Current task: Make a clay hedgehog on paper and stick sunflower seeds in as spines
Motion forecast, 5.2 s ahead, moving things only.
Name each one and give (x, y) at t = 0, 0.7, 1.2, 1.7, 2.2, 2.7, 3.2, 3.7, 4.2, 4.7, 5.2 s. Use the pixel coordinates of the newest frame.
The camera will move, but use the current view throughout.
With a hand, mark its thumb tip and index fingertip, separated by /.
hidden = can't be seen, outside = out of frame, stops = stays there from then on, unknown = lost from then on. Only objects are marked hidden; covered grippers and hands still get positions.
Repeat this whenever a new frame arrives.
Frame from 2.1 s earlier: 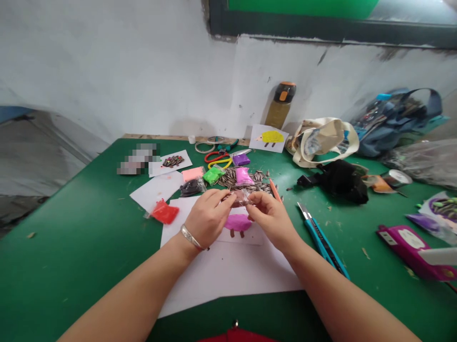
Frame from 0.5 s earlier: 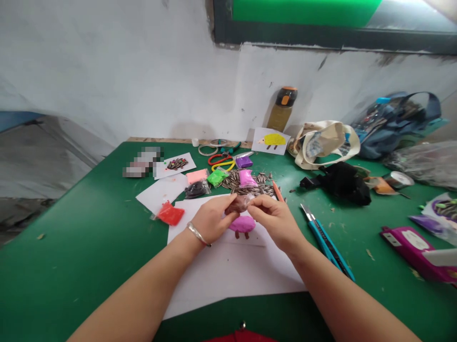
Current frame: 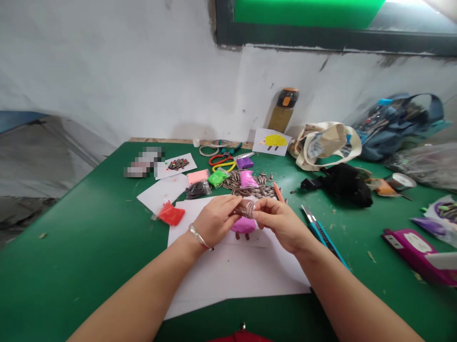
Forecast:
bag of brown clay: (245, 207) (248, 211) (248, 209) (244, 199) stops
bag of peach-pink clay: (198, 176) (198, 176) (198, 176) (198, 176) (202, 174) (203, 169) (242, 208) (246, 210) (252, 216) (246, 218) (249, 215)
left hand: (239, 214)/(245, 199) (242, 216)/(249, 202) (240, 214)/(246, 200) (207, 183)/(205, 175) (204, 179)/(197, 168) (204, 177)/(201, 173) (238, 213)/(238, 201) (246, 223)/(246, 195) (253, 228)/(252, 203) (247, 228)/(251, 206) (256, 231)/(253, 202)
right hand: (254, 214)/(257, 212) (250, 214)/(253, 207) (254, 212)/(252, 204) (252, 200)/(250, 195) (260, 198)/(259, 188) (263, 198)/(260, 189) (255, 209)/(251, 210) (250, 212)/(256, 219) (257, 212)/(262, 221) (251, 217)/(257, 223) (249, 214)/(254, 224)

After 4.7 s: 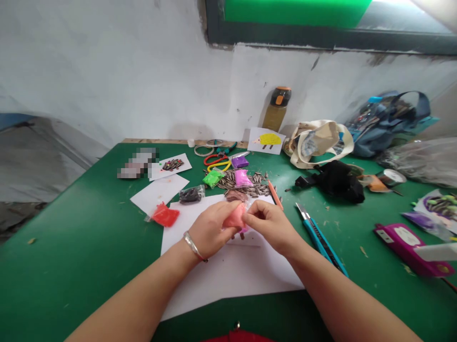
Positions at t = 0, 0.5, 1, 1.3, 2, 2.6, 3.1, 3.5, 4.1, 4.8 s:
left hand: (241, 227)/(244, 206) (249, 230)/(246, 201) (247, 226)/(247, 203) (247, 229)/(250, 206) (249, 220)/(247, 203) (240, 214)/(240, 218) (237, 213)/(238, 217) (238, 214)/(238, 211) (243, 223)/(242, 201) (237, 221)/(241, 208)
right hand: (244, 217)/(251, 222) (242, 214)/(247, 223) (242, 215)/(242, 224) (245, 215)/(246, 229) (245, 210)/(245, 224) (243, 212)/(244, 225) (243, 218)/(243, 227) (248, 213)/(250, 221) (247, 214)/(246, 214) (240, 219)/(237, 219)

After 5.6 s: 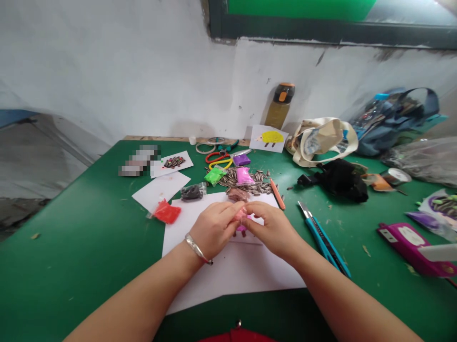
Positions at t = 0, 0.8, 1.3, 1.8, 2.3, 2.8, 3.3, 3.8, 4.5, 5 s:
bag of peach-pink clay: (240, 215) (227, 203) (215, 196) hidden hidden hidden (211, 195) stops
small piece of peach-pink clay: hidden (246, 210) (271, 193) (271, 197) (262, 208) (240, 202) (227, 200) (229, 206) stops
left hand: (240, 218)/(246, 206) (229, 206)/(229, 191) (218, 199)/(217, 192) (230, 208)/(228, 190) (231, 204)/(236, 204) (225, 200)/(231, 198) (229, 200)/(230, 205) (235, 205)/(235, 211) (235, 206)/(234, 212) (235, 211)/(231, 217)
right hand: (243, 218)/(241, 226) (251, 209)/(254, 212) (277, 192)/(278, 192) (278, 195)/(279, 196) (269, 202)/(270, 203) (246, 201)/(240, 202) (230, 204)/(228, 202) (235, 208)/(230, 207) (238, 209)/(230, 203) (235, 211)/(228, 209)

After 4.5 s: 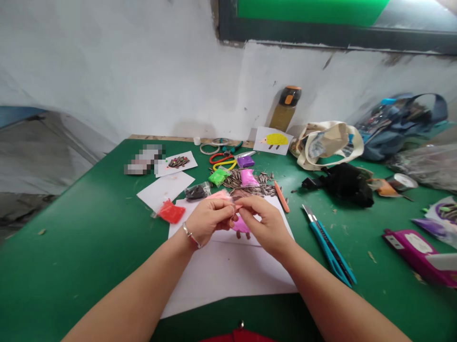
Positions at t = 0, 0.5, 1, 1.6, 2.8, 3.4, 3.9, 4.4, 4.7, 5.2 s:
small piece of peach-pink clay: (235, 208) (234, 208) (236, 202) (225, 197) (232, 203) (230, 201) (229, 200) hidden hidden hidden
left hand: (241, 207)/(240, 213) (241, 212)/(237, 219) (233, 204)/(229, 211) (229, 201)/(229, 203) (235, 205)/(233, 210) (233, 202)/(232, 208) (234, 203)/(228, 210) (221, 190)/(213, 201) stops
right hand: (243, 211)/(236, 205) (241, 212)/(234, 211) (247, 201)/(245, 202) (229, 199)/(229, 197) (236, 203)/(234, 200) (236, 206)/(228, 205) (237, 206)/(231, 202) (235, 187)/(233, 195) (233, 190)/(230, 194) (228, 195)/(225, 194)

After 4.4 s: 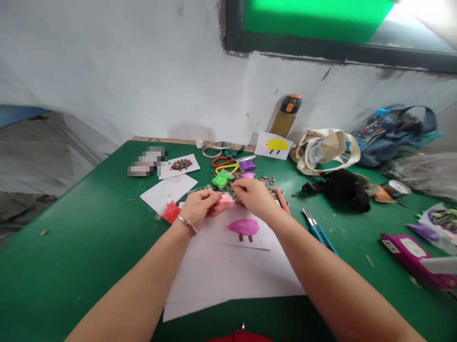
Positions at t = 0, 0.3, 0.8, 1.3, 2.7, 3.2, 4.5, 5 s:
left hand: (226, 193)/(217, 204) (226, 194)/(217, 205) (224, 195)/(219, 203) (224, 196)/(220, 201) (234, 194)/(233, 203) (240, 199)/(240, 207) (240, 197)/(239, 214) (242, 203)/(238, 212)
right hand: (239, 190)/(237, 198) (236, 193)/(234, 197) (232, 198)/(228, 197) (235, 201)/(234, 207) (235, 211)/(237, 217) (242, 202)/(241, 209) (238, 207)/(233, 208) (239, 207)/(234, 205)

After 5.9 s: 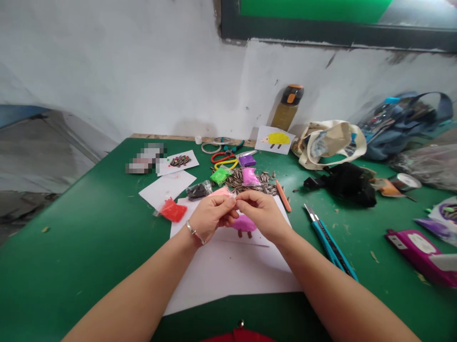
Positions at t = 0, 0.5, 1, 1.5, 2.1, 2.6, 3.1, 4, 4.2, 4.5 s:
small piece of peach-pink clay: (236, 200) (234, 202) (229, 213) (226, 222) (227, 223) (224, 224) (224, 224) (224, 224) (224, 224) hidden
left hand: (240, 198)/(237, 210) (240, 202)/(235, 215) (234, 218)/(228, 226) (223, 221)/(221, 227) (223, 221)/(220, 225) (225, 221)/(219, 226) (225, 221)/(219, 225) (222, 218)/(218, 225) (221, 217)/(218, 224) (219, 215)/(216, 227)
right hand: (238, 202)/(233, 204) (238, 205)/(234, 208) (235, 214)/(234, 222) (234, 219)/(235, 230) (235, 220)/(232, 227) (240, 222)/(234, 229) (237, 229)/(229, 229) (235, 235)/(226, 231) (237, 234)/(225, 228) (234, 231)/(222, 227)

